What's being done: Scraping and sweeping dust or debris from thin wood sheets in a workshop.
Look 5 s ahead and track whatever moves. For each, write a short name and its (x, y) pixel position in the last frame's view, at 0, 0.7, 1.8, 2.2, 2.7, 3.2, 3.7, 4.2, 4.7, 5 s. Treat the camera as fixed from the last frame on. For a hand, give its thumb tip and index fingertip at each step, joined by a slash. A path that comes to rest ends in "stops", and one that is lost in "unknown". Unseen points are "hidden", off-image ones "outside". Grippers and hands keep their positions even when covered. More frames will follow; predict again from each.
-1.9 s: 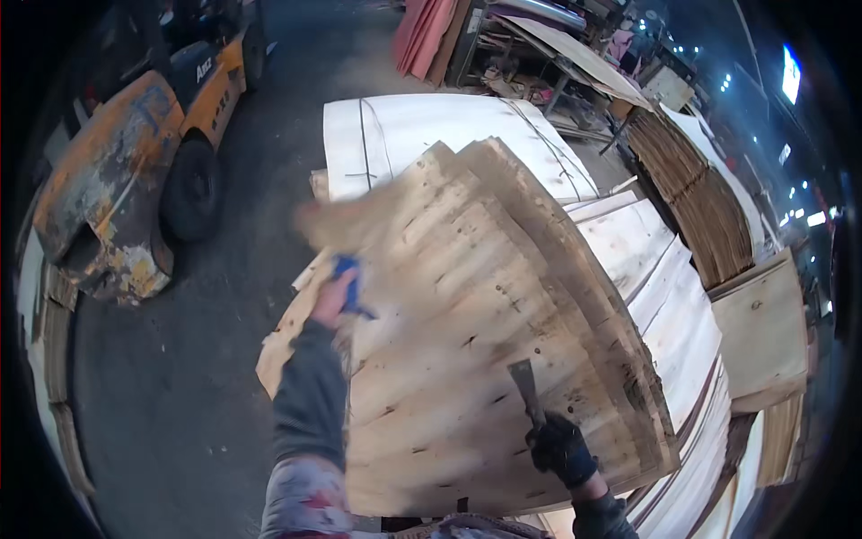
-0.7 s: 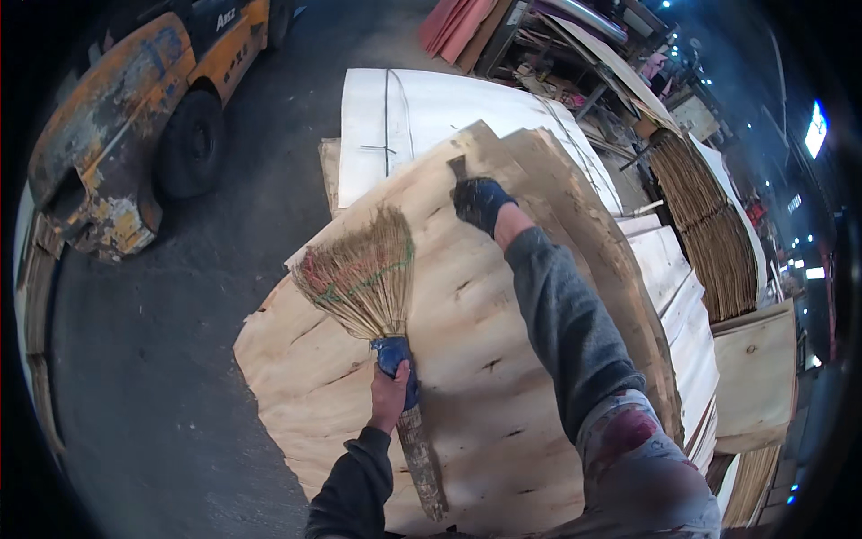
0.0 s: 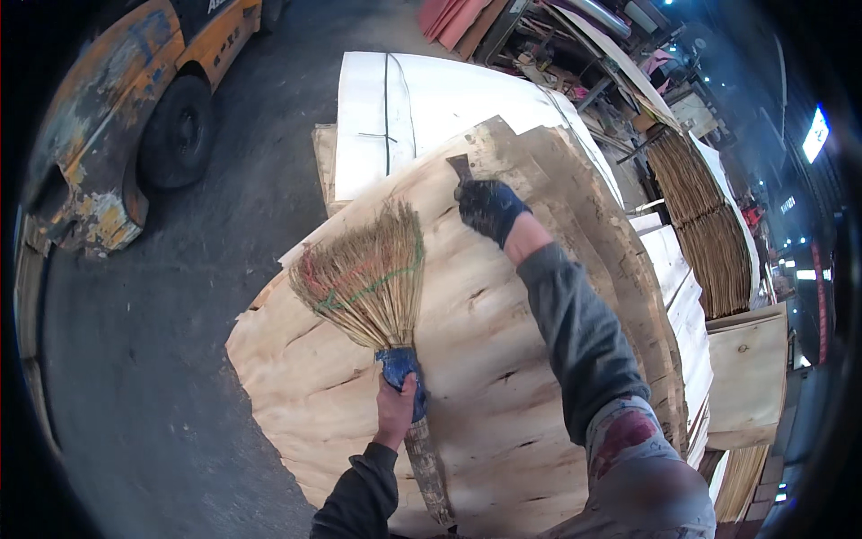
straw hand broom with blue binding: (396, 356) (376, 358) (527, 521) (552, 520) (445, 534) outside outside hidden outside outside
metal scraper: (462, 172) (485, 200) outside outside outside (623, 512) (599, 535) outside outside hidden
pale knotty veneer sheet: (455, 337) (455, 337) (455, 337) (455, 337) (455, 337) (455, 337) (455, 337) (455, 337) (395, 428) outside
left hand: (414, 374)/(398, 371) (393, 371)/(377, 368) outside/(483, 519) outside/(521, 531) outside/(439, 536) outside outside unknown
right hand: (461, 198)/(456, 199) (481, 236)/(478, 235) outside outside outside (583, 527)/(590, 512) (541, 456)/(547, 444) (522, 466)/(526, 457) outside unknown

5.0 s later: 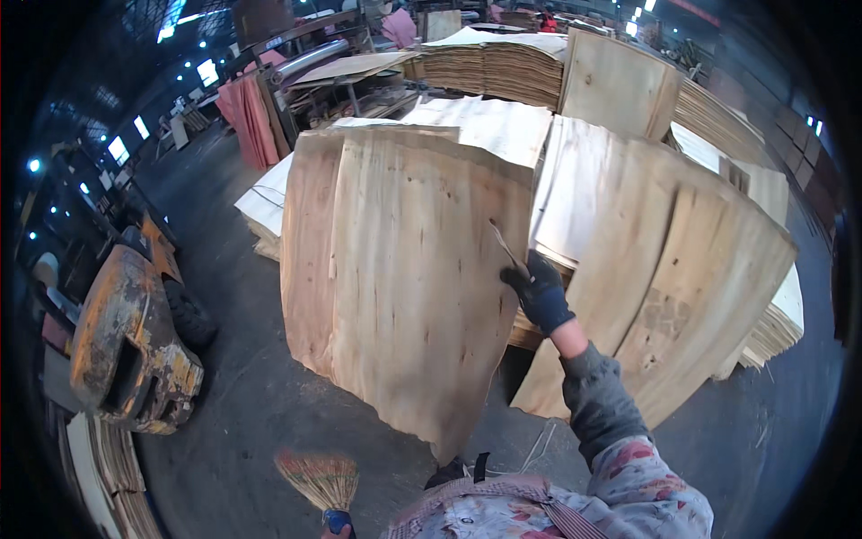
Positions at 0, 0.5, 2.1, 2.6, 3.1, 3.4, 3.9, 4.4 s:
straw hand broom with blue binding: (330, 501) (372, 497) (534, 464) (569, 422) outside outside (578, 321) (653, 205)
metal scraper: (506, 248) (745, 353) (818, 371) (749, 389) (661, 424) (666, 390) (718, 262) (743, 215)
pale knotty veneer sheet: (424, 283) (569, 326) (716, 331) (688, 301) stops
left hand: (347, 527)/(331, 521) (375, 526)/(358, 524) (531, 496)/(507, 492) (575, 451)/(555, 449) outside outside (597, 346)/(574, 333) (663, 223)/(652, 212)
right hand: (505, 273)/(516, 266) (715, 377)/(716, 365) (805, 369)/(806, 365) (736, 403)/(736, 402) (656, 440)/(654, 435) (663, 402)/(660, 402) (720, 276)/(712, 278) (751, 226)/(748, 233)

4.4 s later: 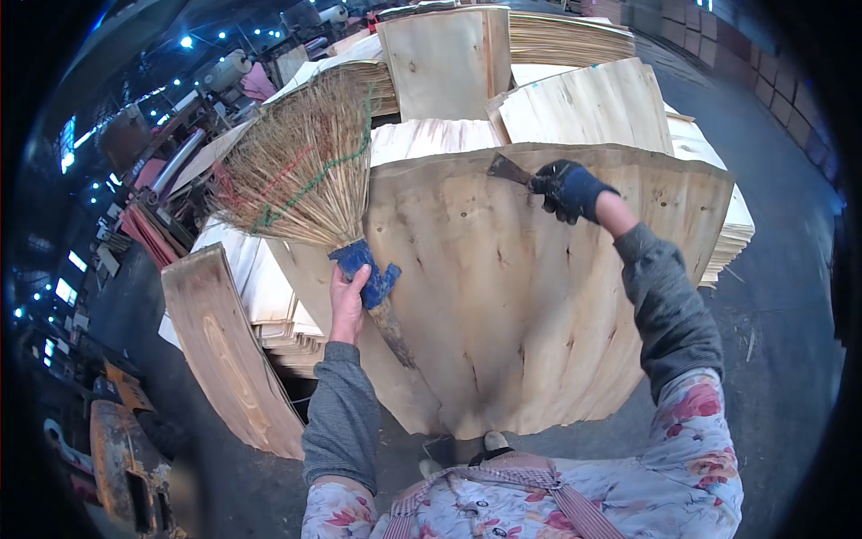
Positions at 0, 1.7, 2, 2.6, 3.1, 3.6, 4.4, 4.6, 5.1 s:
straw hand broom with blue binding: (347, 251) (340, 261) (387, 280) (393, 301) (453, 288) (497, 270) (421, 278) (580, 241) (660, 282)
metal scraper: (513, 172) (510, 192) (420, 264) (409, 280) (458, 265) (503, 245) (423, 285) (591, 230) (704, 275)
pale knotty veneer sheet: (519, 290) (519, 290) (519, 290) (537, 267) (521, 264) (522, 258) (499, 261) (484, 272) (491, 270)
left hand: (367, 266)/(358, 255) (360, 271)/(354, 266) (418, 311)/(401, 292) (355, 283)/(352, 273) (361, 274)/(359, 277) (362, 270)/(357, 280) (355, 282)/(353, 283) (364, 276)/(363, 276) (361, 271)/(361, 271)
right hand: (533, 183)/(537, 193) (528, 224)/(522, 219) (401, 316)/(422, 269) (410, 328)/(428, 301) (490, 305)/(496, 286) (515, 285)/(522, 261) (450, 300)/(455, 277) (580, 258)/(587, 249) (658, 292)/(656, 283)

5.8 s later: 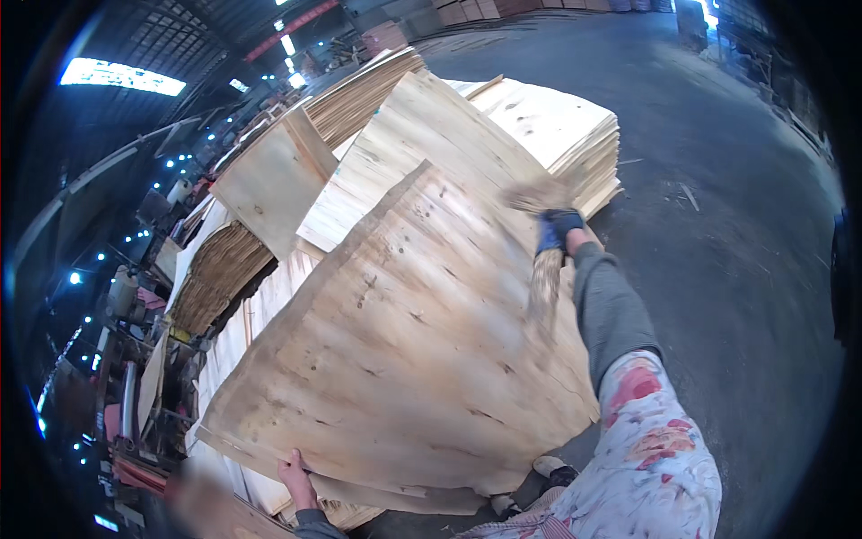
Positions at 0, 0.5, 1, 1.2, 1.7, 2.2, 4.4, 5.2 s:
straw hand broom with blue binding: (551, 232) (460, 265) (617, 266) (587, 271) outside outside outside outside
metal scraper: (501, 226) (471, 228) (558, 228) (609, 230) outside outside (217, 471) (217, 481)
pale knotty veneer sheet: (411, 344) (406, 351) (388, 374) (378, 396) (380, 439) stops
left hand: (293, 451)/(295, 449) (286, 470)/(286, 469) (299, 458)/(299, 459) (319, 475)/(310, 473) outside outside outside outside
right hand: (543, 219)/(542, 215) (472, 259)/(467, 259) (620, 252)/(606, 251) (597, 261)/(579, 259) outside outside (224, 473)/(224, 470) (221, 484)/(221, 480)

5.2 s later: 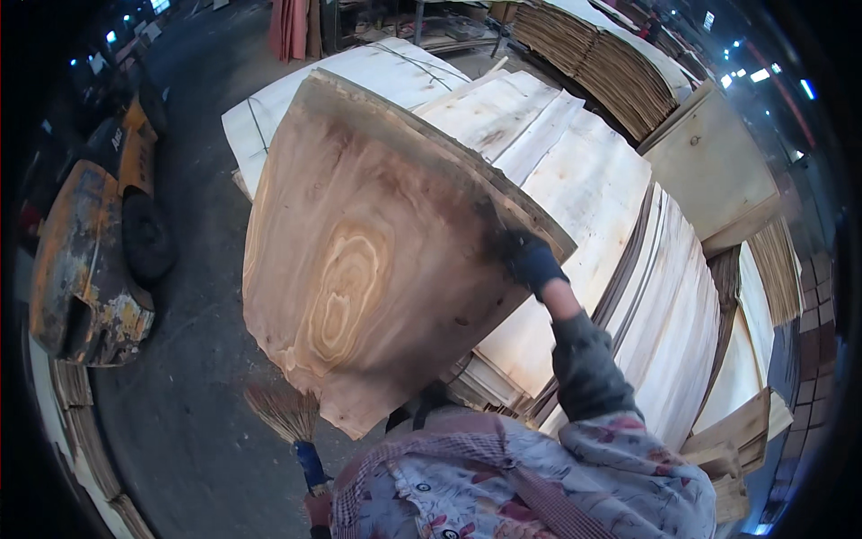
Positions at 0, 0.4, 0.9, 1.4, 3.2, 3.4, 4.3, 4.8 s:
straw hand broom with blue binding: (300, 442) (321, 462) (326, 472) (330, 470) (283, 413) (294, 406) (284, 410) (299, 420)
metal scraper: (493, 220) (493, 212) (453, 191) (409, 144) (349, 100) (362, 84) (339, 99) (408, 135)
left hand: (317, 471)/(304, 468) (322, 423)/(281, 423) (322, 425)/(280, 431) (325, 425)/(294, 423) (289, 392)/(256, 398) (295, 393)/(266, 395) (287, 389)/(255, 394) (298, 386)/(265, 391)
right hand: (496, 239)/(495, 228) (491, 226)/(493, 219) (464, 205)/(464, 198) (439, 156)/(440, 157) (369, 113)/(371, 113) (370, 98)/(372, 101) (351, 124)/(353, 124) (420, 150)/(416, 144)

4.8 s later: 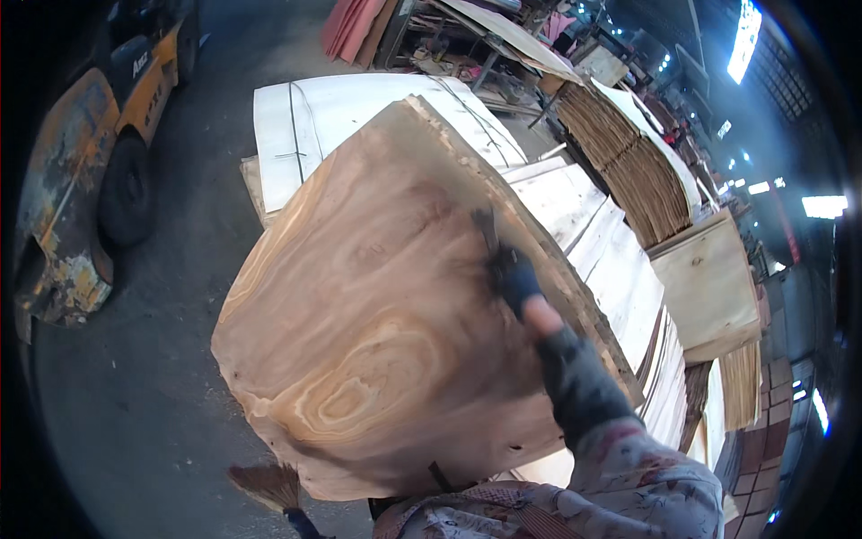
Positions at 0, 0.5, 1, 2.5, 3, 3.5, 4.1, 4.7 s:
straw hand broom with blue binding: (283, 503) (289, 515) outside (318, 471) (342, 456) (424, 390) (252, 351) (380, 395)
metal scraper: (486, 229) (481, 214) (492, 290) (572, 359) (571, 405) (592, 476) (570, 469) (547, 367)
left hand: (282, 464)/(242, 464) (285, 468)/(241, 467) (298, 502)/(258, 508) outside outside/(316, 532) (401, 449)/(387, 425) (318, 403)/(310, 404) (397, 454)/(376, 447)
right hand: (496, 252)/(490, 242) (471, 242)/(467, 245) (488, 320)/(477, 325) (516, 384)/(525, 368) (550, 439)/(563, 421) (572, 501)/(581, 484) (560, 502)/(567, 480) (556, 385)/(547, 378)

